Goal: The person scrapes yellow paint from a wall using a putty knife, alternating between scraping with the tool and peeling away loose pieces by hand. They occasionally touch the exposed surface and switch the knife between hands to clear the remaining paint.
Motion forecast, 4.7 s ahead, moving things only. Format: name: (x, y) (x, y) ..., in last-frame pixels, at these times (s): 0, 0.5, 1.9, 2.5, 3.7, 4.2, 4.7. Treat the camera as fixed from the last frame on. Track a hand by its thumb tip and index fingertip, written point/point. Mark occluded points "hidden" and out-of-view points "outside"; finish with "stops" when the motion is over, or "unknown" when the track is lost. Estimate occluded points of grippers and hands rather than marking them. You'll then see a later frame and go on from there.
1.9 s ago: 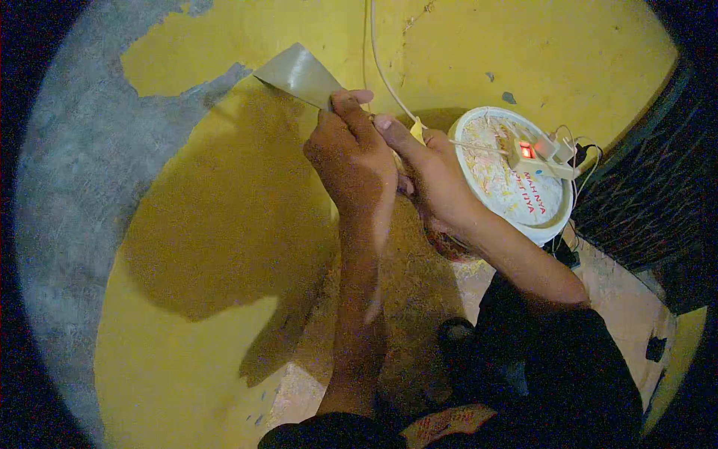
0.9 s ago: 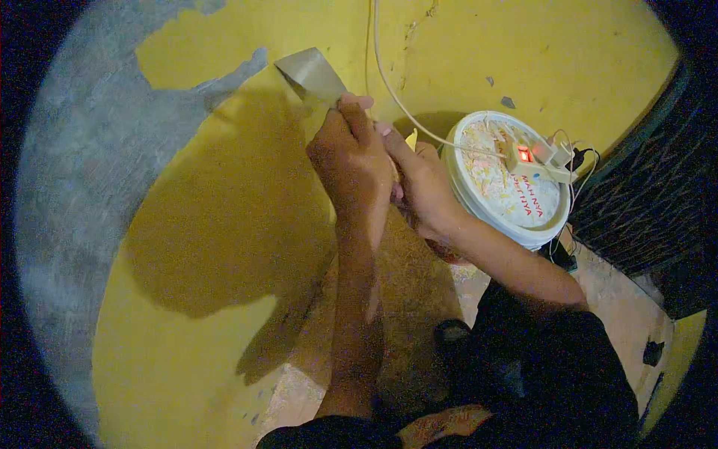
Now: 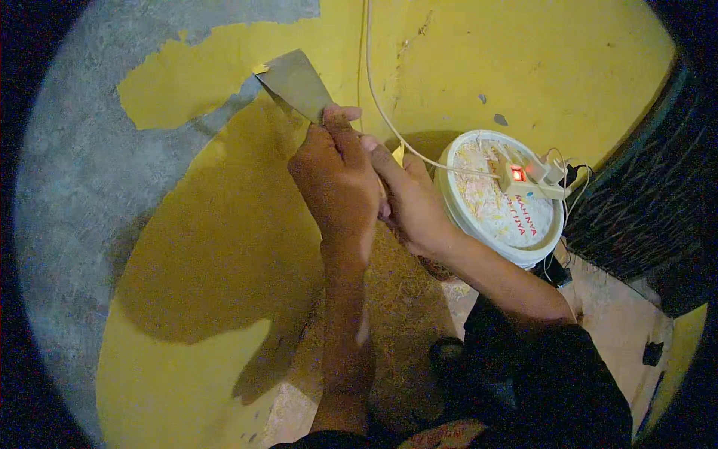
putty knife with wooden handle: (324, 117) (336, 134) (333, 130) (331, 202) (346, 150) (339, 149) (347, 146)
left hand: (342, 113)/(357, 123) (352, 131)/(363, 139) (352, 124)/(359, 131) (360, 189)/(346, 198) (341, 128)/(336, 137) (329, 120)/(334, 134) (327, 111)/(335, 130)
right hand: (369, 144)/(357, 171) (380, 157)/(378, 199) (380, 148)/(374, 196) (431, 268)/(408, 217) (386, 181)/(365, 197) (377, 177)/(358, 203) (381, 176)/(363, 205)

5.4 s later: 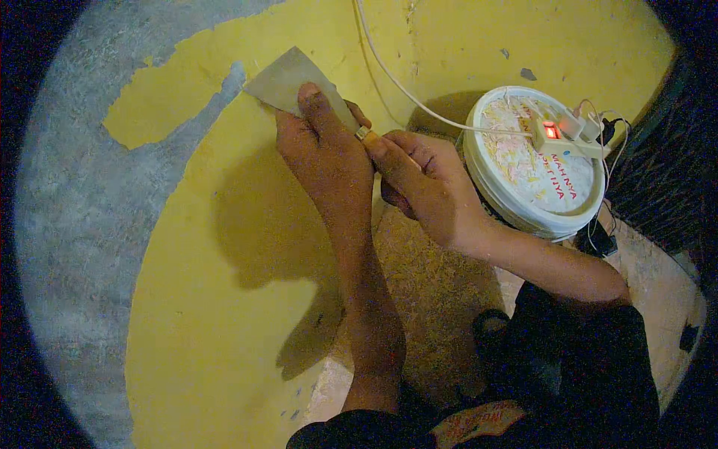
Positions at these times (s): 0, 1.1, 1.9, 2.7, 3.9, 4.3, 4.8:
putty knife with wooden handle: (337, 116) (372, 108) (358, 129) (327, 106) (297, 121) (278, 141) (255, 162)
left hand: (306, 83)/(327, 100) (366, 58)/(373, 78) (391, 144)/(378, 137) (346, 143)/(325, 144) (284, 158)/(286, 161) (265, 181)/(265, 190) (223, 219)/(222, 215)
right hand: (374, 141)/(369, 174) (367, 41)/(356, 66) (358, 53)/(349, 68) (346, 37)/(340, 63) (324, 54)/(325, 80) (309, 74)/(312, 98) (296, 81)/(295, 112)

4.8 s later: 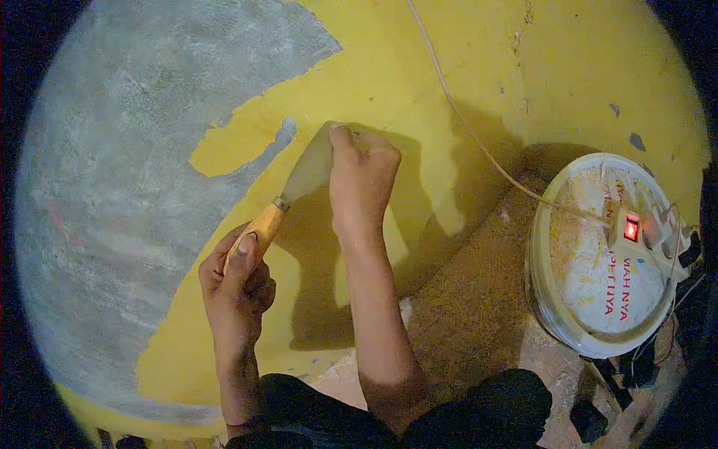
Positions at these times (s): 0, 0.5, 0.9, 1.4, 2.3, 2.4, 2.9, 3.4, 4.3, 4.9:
putty knife with wooden handle: (285, 199) (261, 220) (254, 230) (287, 250) (343, 220) (346, 219) (349, 212) (352, 190) (358, 189) (372, 204)
right hand: (340, 130)/(339, 156) (315, 145)/(310, 161) (299, 155)/(297, 173) (301, 174)/(297, 180) (323, 147)/(320, 163) (323, 148)/(322, 162) (335, 157)/(335, 178) (339, 133)/(338, 157) (337, 134)/(340, 158) (354, 148)/(357, 172)

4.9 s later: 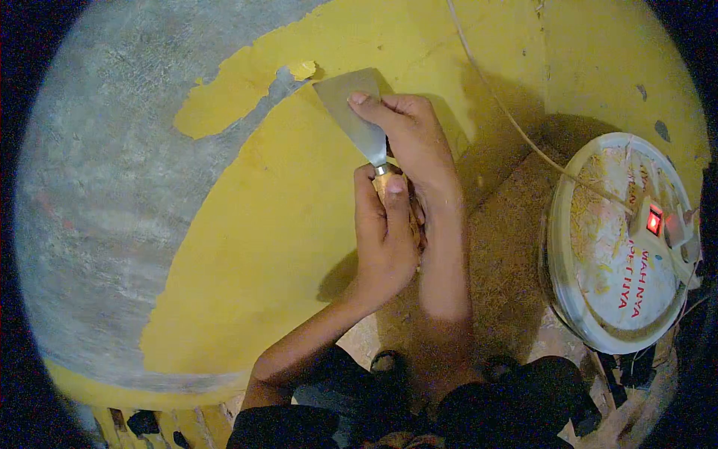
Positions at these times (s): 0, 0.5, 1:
putty knife with wooden handle: (378, 163) (385, 156) (385, 149)
left hand: (394, 177)/(401, 174) (403, 170)/(407, 167) (400, 154)/(401, 148)
right hand: (358, 99)/(362, 127) (362, 91)/(367, 122) (358, 81)/(364, 112)

